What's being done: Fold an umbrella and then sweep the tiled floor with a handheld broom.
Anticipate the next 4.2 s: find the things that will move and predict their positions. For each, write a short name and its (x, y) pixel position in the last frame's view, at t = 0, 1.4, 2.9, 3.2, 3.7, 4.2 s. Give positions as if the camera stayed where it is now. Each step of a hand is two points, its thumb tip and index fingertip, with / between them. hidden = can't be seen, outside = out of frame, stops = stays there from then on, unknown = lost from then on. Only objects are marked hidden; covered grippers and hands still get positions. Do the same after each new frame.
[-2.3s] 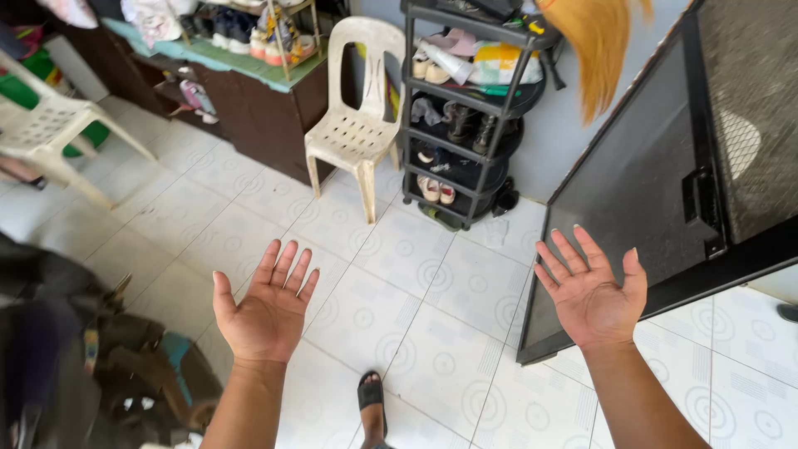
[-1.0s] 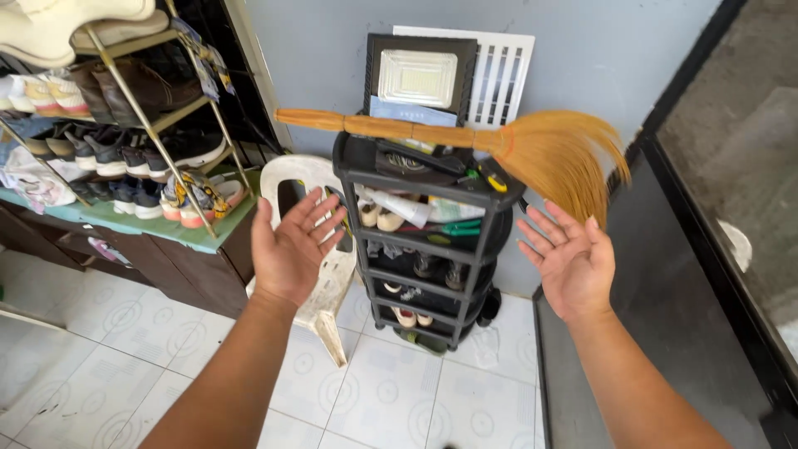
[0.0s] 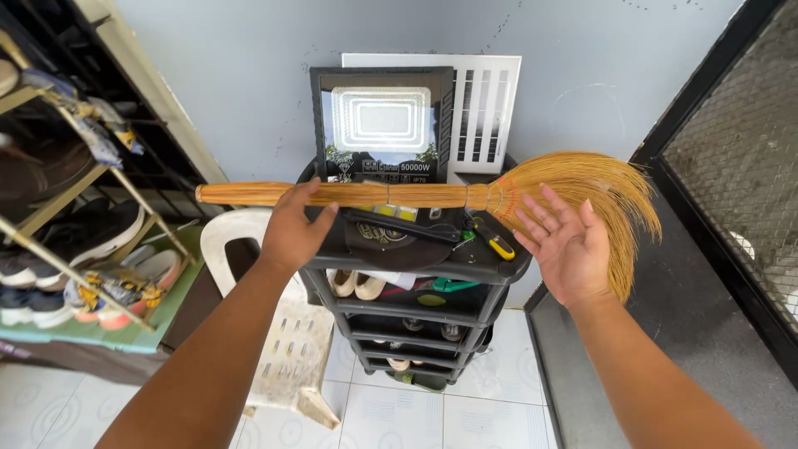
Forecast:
straw hand broom: (443, 196) (405, 190) outside outside outside outside
left hand: (335, 205)/(316, 179) (302, 241)/(282, 209) outside outside outside outside
right hand: (588, 199)/(541, 187) (503, 206)/(470, 207) outside outside outside outside

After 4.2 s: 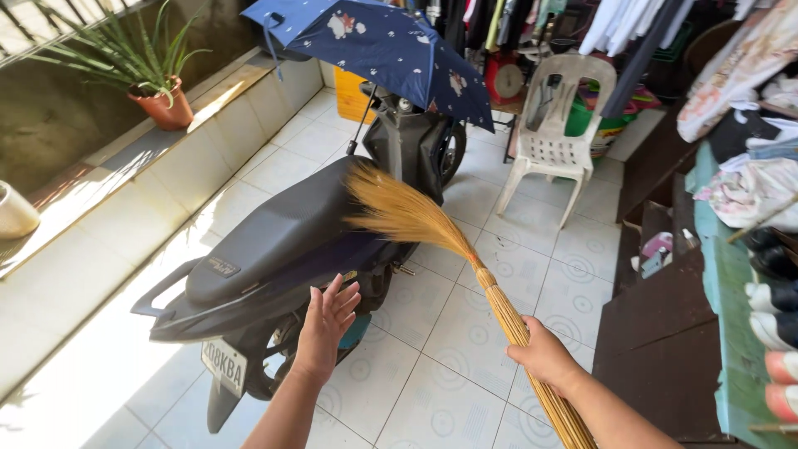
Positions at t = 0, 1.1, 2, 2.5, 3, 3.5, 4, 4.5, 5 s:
straw hand broom: (491, 288) (291, 200) (248, 155) (269, 191) (271, 180) (295, 167) (295, 167) (295, 167) hidden
navy paw-print folding umbrella: (374, 52) (374, 52) (374, 52) (374, 52) (374, 52) (374, 52) outside outside outside
left hand: (312, 288)/(340, 276) (248, 243)/(239, 215) (182, 206)/(182, 190) (215, 269)/(217, 252) (229, 233)/(208, 225) (305, 133)/(291, 124) (370, 104)/(357, 100) (395, 105)/(380, 94) (410, 115)/(389, 91)
right hand: (508, 351)/(518, 320) (340, 219)/(324, 202) (317, 177)/(308, 163) (324, 188)/(311, 179) (325, 185)/(317, 166) (378, 105)/(378, 83) (439, 60)/(441, 53) outside outside

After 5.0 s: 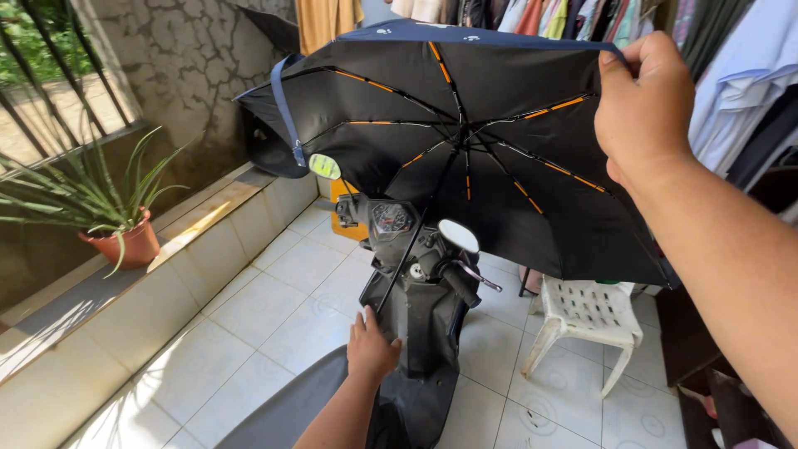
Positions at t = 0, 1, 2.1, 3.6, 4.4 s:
navy paw-print folding umbrella: (461, 135) (750, 72) (755, 175) outside outside
left hand: (398, 342)/(364, 305) (596, 299)/(580, 303) (615, 378)/(593, 367) outside/(551, 429) (557, 425)/(541, 366)
right hand: (605, 56)/(613, 65) outside (600, 358)/(586, 365) outside outside

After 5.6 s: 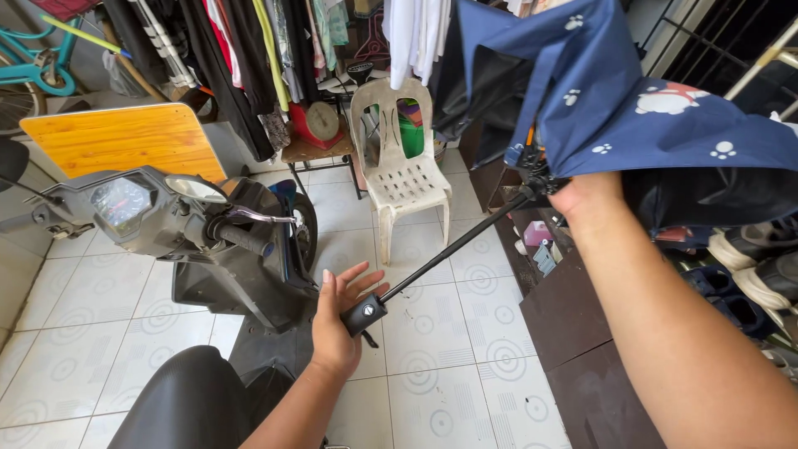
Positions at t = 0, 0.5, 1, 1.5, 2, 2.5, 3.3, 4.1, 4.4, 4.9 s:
navy paw-print folding umbrella: (592, 118) (535, 172) (512, 182) (483, 194) (486, 219) (484, 248) (432, 241) (467, 247) (482, 226) (483, 206)
left hand: (325, 272)/(368, 264) (365, 253)/(413, 251) (399, 250)/(435, 248) (401, 256)/(430, 265) (373, 266)/(355, 260) (411, 243)/(389, 215) (357, 226)/(377, 214) (375, 227)/(374, 220) (408, 250)/(378, 228) (439, 282)/(415, 263)
right hand: (584, 106)/(562, 96) (519, 174)/(503, 163) (495, 200)/(486, 191) (473, 206)/(460, 199) (492, 201)/(474, 190) (490, 236)/(468, 219) (461, 287)/(462, 264) (490, 282)/(497, 260) (490, 270)/(508, 250) (490, 265)/(503, 244)

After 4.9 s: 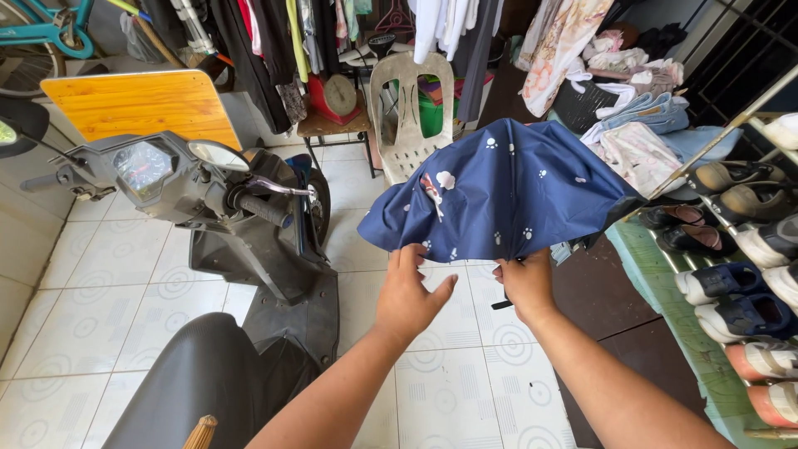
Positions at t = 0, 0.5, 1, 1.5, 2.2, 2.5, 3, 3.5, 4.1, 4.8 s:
navy paw-print folding umbrella: (499, 197) (504, 209) (506, 206) (493, 225) (492, 217) (502, 209) (503, 203) (493, 210) (495, 186) (480, 194)
left hand: (449, 277)/(425, 255) (376, 235)/(353, 226) (400, 230)/(393, 206) (397, 239)/(406, 224) (475, 300)/(479, 273) (418, 226)/(408, 204) (417, 224)/(409, 211) (408, 221)/(415, 194) (393, 246)/(395, 214) (345, 257)/(338, 241)
right hand: (503, 259)/(518, 236) (505, 259)/(522, 236) (498, 256)/(516, 244) (501, 262)/(510, 245) (496, 267)/(513, 241) (500, 253)/(519, 236) (501, 249)/(520, 237) (503, 246)/(525, 226) (501, 234)/(523, 228) (497, 244)/(505, 226)

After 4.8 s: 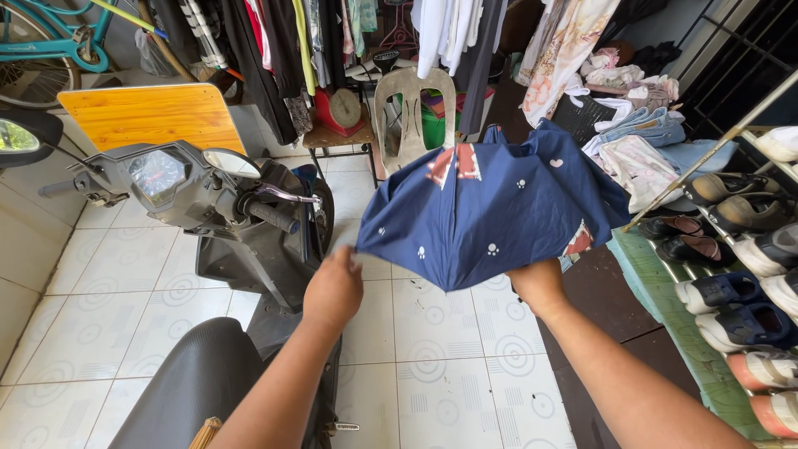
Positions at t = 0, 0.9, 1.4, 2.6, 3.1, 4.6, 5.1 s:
navy paw-print folding umbrella: (489, 210) (507, 208) (499, 229) (490, 246) (486, 252) (503, 225) (497, 229)
left hand: (353, 267)/(347, 251) (439, 202)/(425, 200) (416, 286)/(395, 240) (403, 267)/(398, 259) (410, 261)/(404, 258) (418, 256)/(402, 237) (412, 254)/(395, 230)
right hand: (504, 260)/(512, 242) (500, 261)/(535, 235) (512, 270)/(538, 254) (497, 295)/(505, 294) (495, 298)/(502, 292) (492, 281)/(510, 273) (488, 283)/(506, 276)

